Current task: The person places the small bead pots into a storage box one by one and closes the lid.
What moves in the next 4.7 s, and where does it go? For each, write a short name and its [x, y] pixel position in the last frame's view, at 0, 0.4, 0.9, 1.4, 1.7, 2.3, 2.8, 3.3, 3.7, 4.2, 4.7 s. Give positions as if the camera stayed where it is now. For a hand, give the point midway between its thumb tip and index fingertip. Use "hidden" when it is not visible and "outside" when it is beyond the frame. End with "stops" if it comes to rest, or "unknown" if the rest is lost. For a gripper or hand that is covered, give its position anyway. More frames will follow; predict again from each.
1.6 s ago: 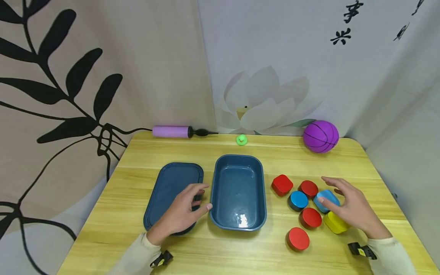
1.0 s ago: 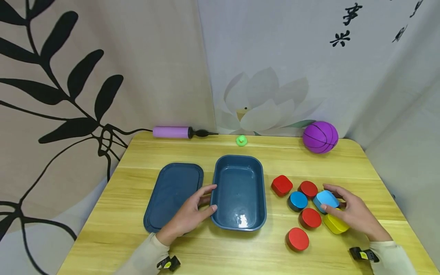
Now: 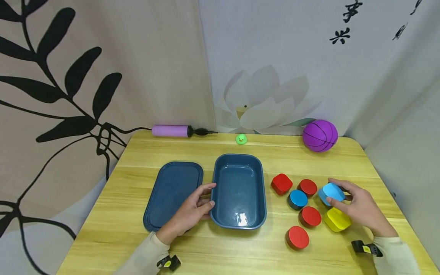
light blue square bead pot: [331, 194] [325, 188] [302, 182] [274, 183] [256, 185] [232, 197] [229, 206] [223, 211] stops
right hand: [323, 189] [316, 183] [293, 179] [266, 181] [247, 184] [224, 197] [221, 207] [216, 212] [217, 208] [229, 192] [257, 176]

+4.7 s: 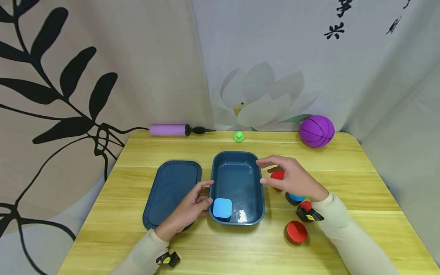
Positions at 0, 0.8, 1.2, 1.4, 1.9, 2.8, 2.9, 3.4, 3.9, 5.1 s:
red round bead pot: [305, 183] [305, 183] [305, 183] [305, 183] [305, 183] [298, 166] [296, 166] [275, 168] [253, 178] [240, 208]
right hand: [254, 172] [297, 167] [299, 174] [298, 180] [298, 182] [293, 164] [290, 164] [270, 166] [246, 178] [232, 211]

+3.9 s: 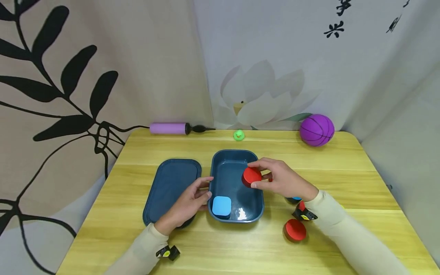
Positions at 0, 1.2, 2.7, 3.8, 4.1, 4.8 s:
red round bead pot: [252, 176] [239, 207] stops
right hand: [246, 176] [231, 209] [278, 177] [321, 191] [323, 198] [324, 206]

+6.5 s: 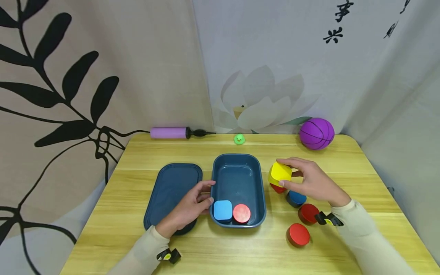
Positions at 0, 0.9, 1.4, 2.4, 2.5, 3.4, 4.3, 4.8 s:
yellow square bead pot: [280, 174] [238, 180] [226, 187] [223, 192] stops
right hand: [274, 172] [231, 177] [219, 184] [216, 192] [218, 189] [256, 176] [297, 187] [304, 199]

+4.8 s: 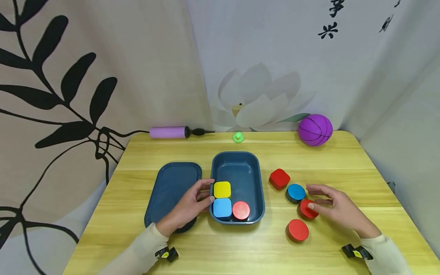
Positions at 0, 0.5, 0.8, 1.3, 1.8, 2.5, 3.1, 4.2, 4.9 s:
red round bead pot: [308, 209] [308, 211] [309, 211] [311, 207] [309, 188] [270, 175] [248, 179] [239, 193] [239, 194]
right hand: [302, 195] [302, 206] [303, 210] [305, 206] [304, 188] [265, 173] [242, 179] [233, 193] [244, 182]

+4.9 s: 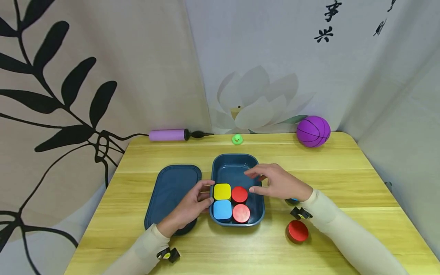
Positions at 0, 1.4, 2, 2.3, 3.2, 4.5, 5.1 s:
red round bead pot: [297, 231] [297, 231] [296, 231] [295, 229] [276, 190] [231, 168] [223, 176]
right hand: [243, 183] [292, 200] [287, 228] [286, 227] [270, 188] [223, 167] [215, 177]

